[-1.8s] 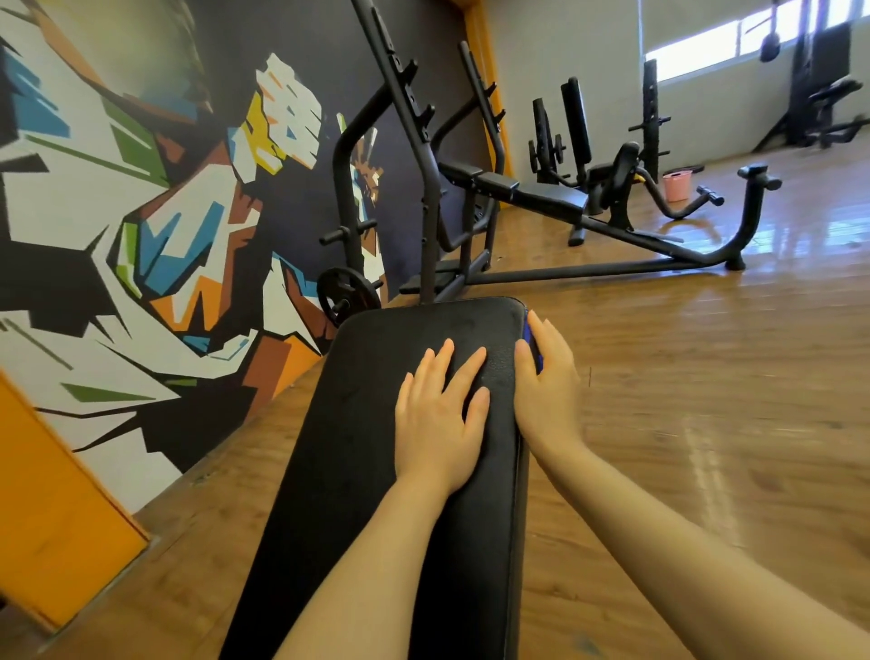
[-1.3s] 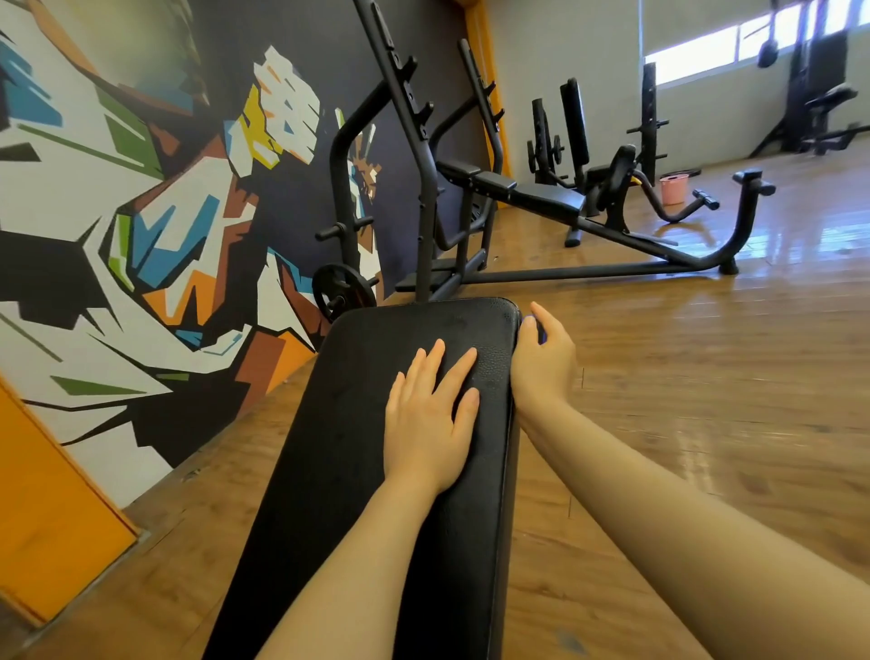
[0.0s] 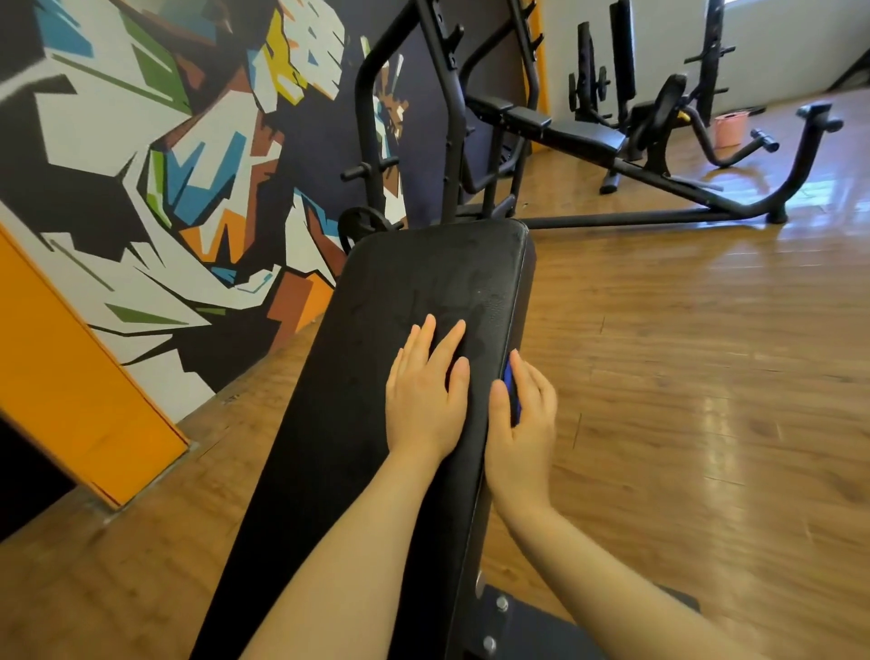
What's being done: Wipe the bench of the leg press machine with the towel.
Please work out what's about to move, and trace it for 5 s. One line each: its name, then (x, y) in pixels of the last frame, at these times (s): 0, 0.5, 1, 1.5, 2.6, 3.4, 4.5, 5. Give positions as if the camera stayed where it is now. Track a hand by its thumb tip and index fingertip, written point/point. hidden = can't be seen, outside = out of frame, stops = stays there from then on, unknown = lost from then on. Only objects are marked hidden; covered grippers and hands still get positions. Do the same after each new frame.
small blue and black towel: (511, 391) (526, 326) (502, 427) (522, 384) (510, 400) (512, 404) (489, 510) (495, 506)
left hand: (459, 354)/(456, 316) (455, 354)/(453, 317) (455, 352)/(454, 317) (434, 480)/(432, 430) (436, 479)/(431, 428) (436, 481)/(432, 426) (407, 556)/(398, 497) (403, 558)/(396, 498)
right hand: (498, 382)/(513, 349) (518, 310)/(528, 289) (490, 423)/(506, 385) (508, 371)/(530, 341) (510, 399)/(512, 374) (508, 398)/(520, 373) (485, 510)/(501, 470) (492, 500)/(506, 461)

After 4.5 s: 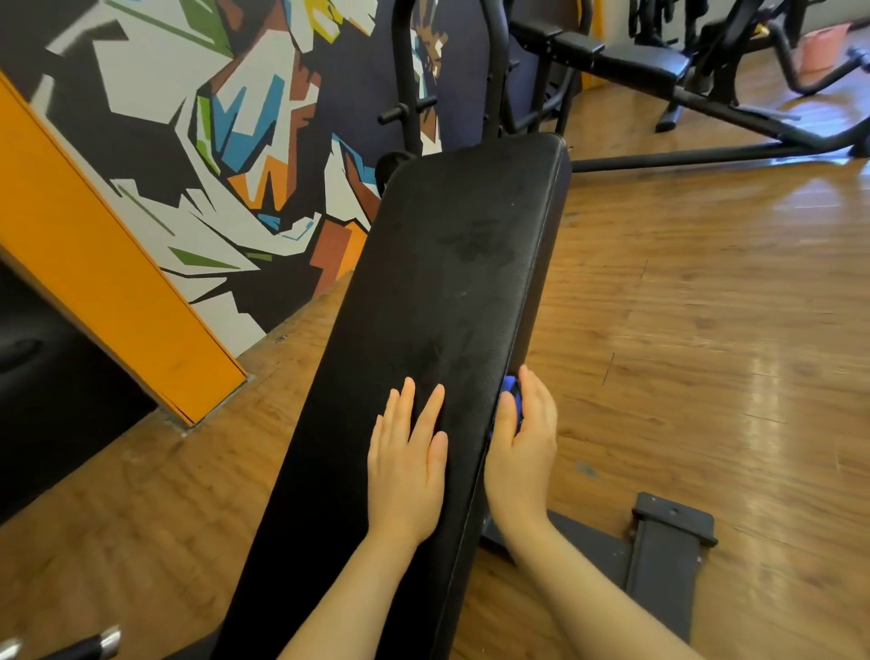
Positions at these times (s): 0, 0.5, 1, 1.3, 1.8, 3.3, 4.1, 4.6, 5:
small blue and black towel: (513, 397) (518, 393) (500, 443) (511, 438) (497, 450) (483, 558) (486, 560) (477, 555) (463, 623)
left hand: (440, 430)/(432, 384) (437, 432)/(431, 385) (435, 427)/(428, 385) (433, 428)/(432, 384) (435, 427)/(430, 382) (418, 542)/(421, 477) (418, 538)/(420, 482) (418, 538)/(420, 478) (401, 560)/(402, 501)
right hand: (509, 395)/(525, 366) (515, 386)/(529, 357) (492, 439)/(510, 403) (503, 428)/(516, 397) (492, 448)/(507, 412) (474, 548)/(494, 509) (482, 552)/(501, 511) (472, 555)/(485, 514) (456, 618)/(473, 571)

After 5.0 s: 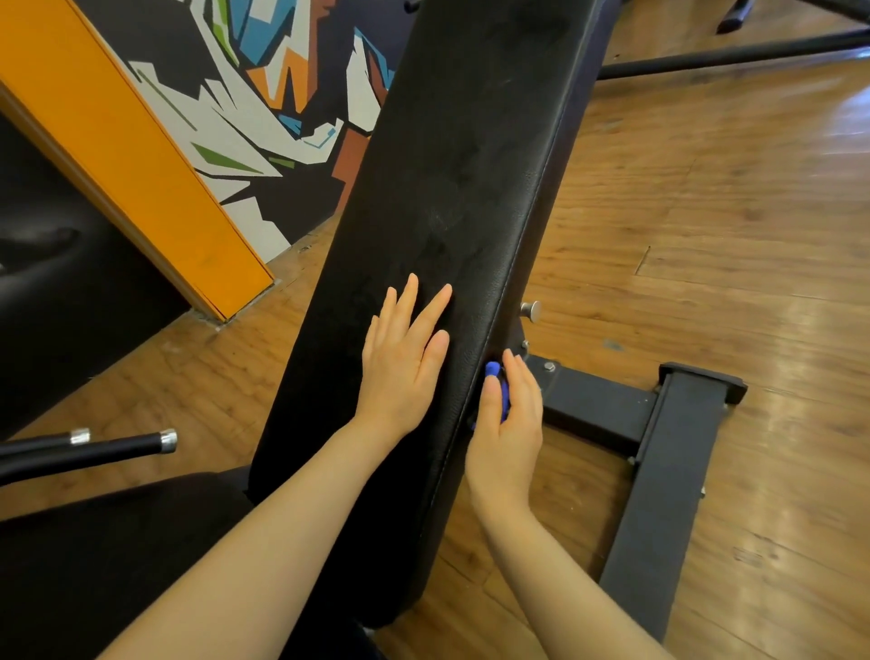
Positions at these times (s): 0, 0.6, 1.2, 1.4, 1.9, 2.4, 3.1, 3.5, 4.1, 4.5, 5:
small blue and black towel: (498, 386) (485, 408) (489, 440) (482, 423) (440, 531) (443, 523) (502, 477) outside hidden hidden outside
left hand: (439, 327)/(440, 282) (398, 418)/(395, 370) (398, 418)/(392, 372) (397, 417)/(390, 371) (398, 418)/(392, 373) (396, 417)/(387, 373) (394, 406)/(385, 363) outside unknown
right hand: (492, 378)/(508, 347) (484, 404)/(502, 374) (474, 429)/(527, 395) (473, 418)/(501, 385) (427, 533)/(456, 483) (432, 528)/(461, 478) (490, 464)/(506, 433) outside unknown

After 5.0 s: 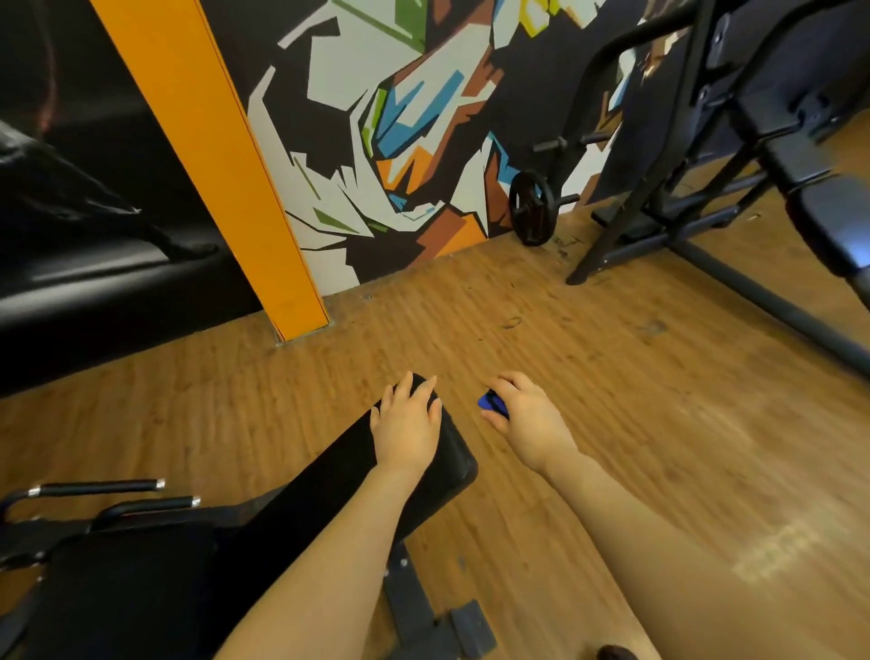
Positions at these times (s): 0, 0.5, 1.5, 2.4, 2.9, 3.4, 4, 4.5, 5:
small blue and black towel: (493, 404) (532, 331) (361, 241) (256, 303) (205, 344) (189, 374) (228, 438) (241, 497) (233, 528)
left hand: (434, 398)/(428, 373) (483, 347)/(465, 336) (339, 267)/(315, 260) (233, 323)/(201, 329) (180, 359)/(147, 368) (178, 397)/(153, 412) (204, 475)/(181, 489) (230, 524)/(212, 539) (228, 542)/(217, 560)
right hand: (483, 409)/(488, 380) (529, 335)/(517, 317) (360, 242)/(343, 235) (256, 301)/(231, 304) (205, 343)/(181, 351) (185, 373)/(171, 383) (226, 439)/(213, 447) (239, 500)/(229, 507) (230, 530)/(220, 536)

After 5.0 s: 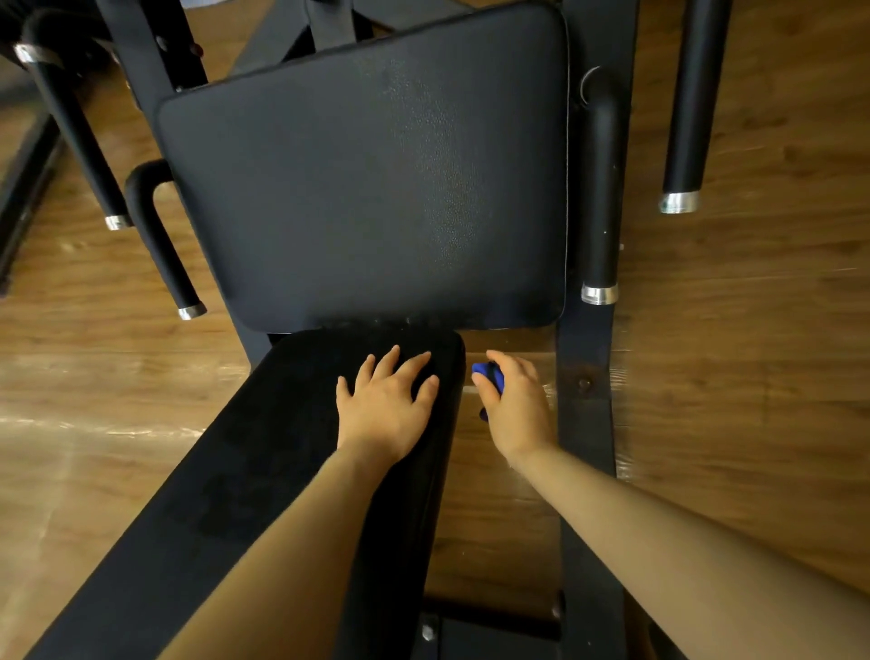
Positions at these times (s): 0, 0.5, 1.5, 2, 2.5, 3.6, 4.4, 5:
small blue and black towel: (489, 378) (467, 350) (466, 377) (463, 404) (445, 498) (438, 562) (423, 636) (445, 599)
left hand: (435, 375)/(426, 345) (437, 375)/(428, 344) (436, 380)/(428, 350) (424, 409)/(422, 375) (406, 483)/(407, 432) (398, 530)/(401, 467) (390, 534)/(400, 476) (355, 629)/(371, 550)
right hand: (479, 374)/(488, 347) (465, 341)/(470, 327) (464, 374)/(472, 352) (457, 388)/(467, 369) (440, 491)/(443, 458) (427, 553)/(436, 511) (411, 637)/(419, 575) (419, 576)/(443, 531)

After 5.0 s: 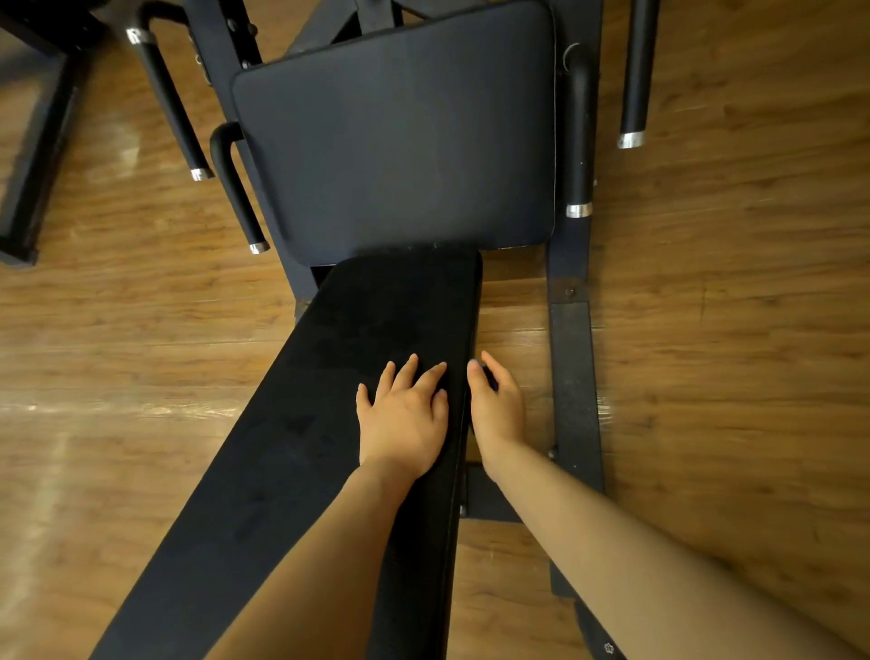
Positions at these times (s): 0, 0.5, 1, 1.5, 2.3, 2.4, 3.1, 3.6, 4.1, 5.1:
small blue and black towel: (488, 377) (477, 390) (475, 420) (475, 417) (473, 418) (473, 429) (467, 473) (464, 533) (471, 511) (461, 526)
left hand: (440, 385)/(441, 354) (441, 384)/(441, 353) (439, 388)/(438, 355) (434, 421)/(433, 383) (420, 443)/(417, 405) (422, 445)/(418, 406) (414, 522)/(412, 466) (414, 519)/(414, 466) (403, 560)/(405, 498) (397, 612)/(404, 540)
right hand: (474, 359)/(483, 346) (476, 385)/(475, 365) (474, 413)/(474, 389) (476, 418)/(472, 391) (475, 416)/(470, 394) (475, 427)/(470, 403) (467, 465)/(468, 435) (462, 537)/(460, 494) (478, 506)/(471, 471) (469, 523)/(462, 486)

